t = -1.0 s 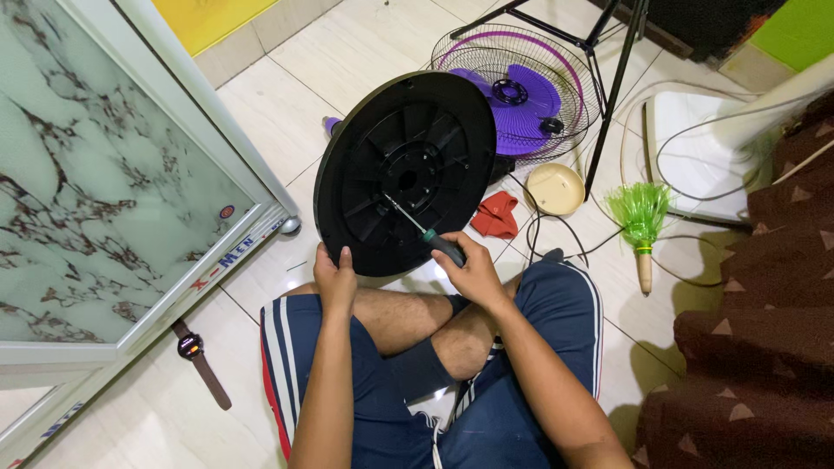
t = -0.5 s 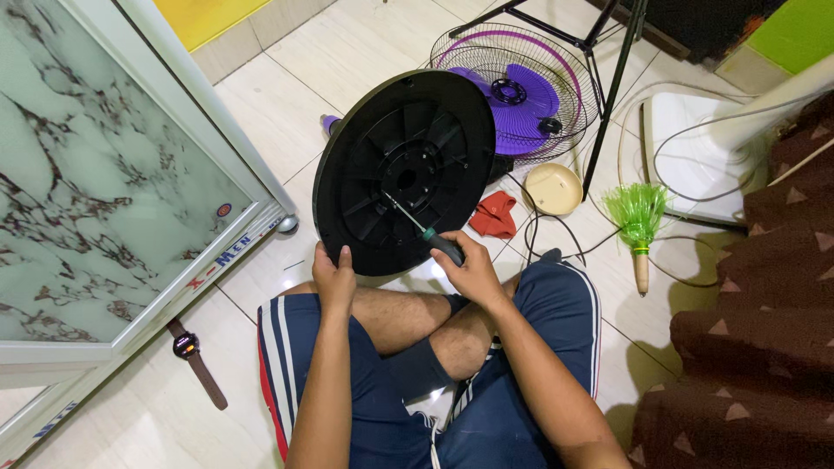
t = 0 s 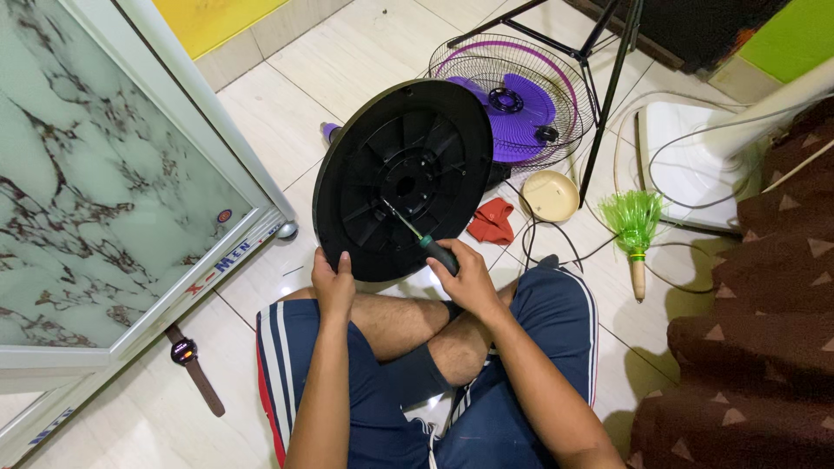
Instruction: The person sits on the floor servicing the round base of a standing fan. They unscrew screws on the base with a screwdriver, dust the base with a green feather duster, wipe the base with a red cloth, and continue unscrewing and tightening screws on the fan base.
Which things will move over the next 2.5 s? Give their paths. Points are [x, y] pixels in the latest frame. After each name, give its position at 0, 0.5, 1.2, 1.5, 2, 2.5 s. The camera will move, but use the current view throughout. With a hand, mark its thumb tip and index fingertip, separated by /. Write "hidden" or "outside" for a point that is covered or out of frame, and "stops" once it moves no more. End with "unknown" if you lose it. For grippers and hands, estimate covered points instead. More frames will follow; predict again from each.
round black fan base: [403, 182] [403, 183] [417, 177] [419, 178] [417, 175] [412, 178]
green and black screwdriver: [424, 240] [423, 237] [434, 224] [434, 220] [439, 210] [434, 213]
left hand: [346, 253]/[336, 240] [347, 253]/[334, 240] [360, 245]/[352, 234] [362, 244]/[355, 233] [364, 242]/[352, 229] [361, 243]/[336, 234]
right hand: [429, 259]/[437, 244] [430, 261]/[438, 240] [442, 241]/[450, 229] [440, 236]/[449, 220] [444, 220]/[461, 213] [442, 210]/[455, 224]

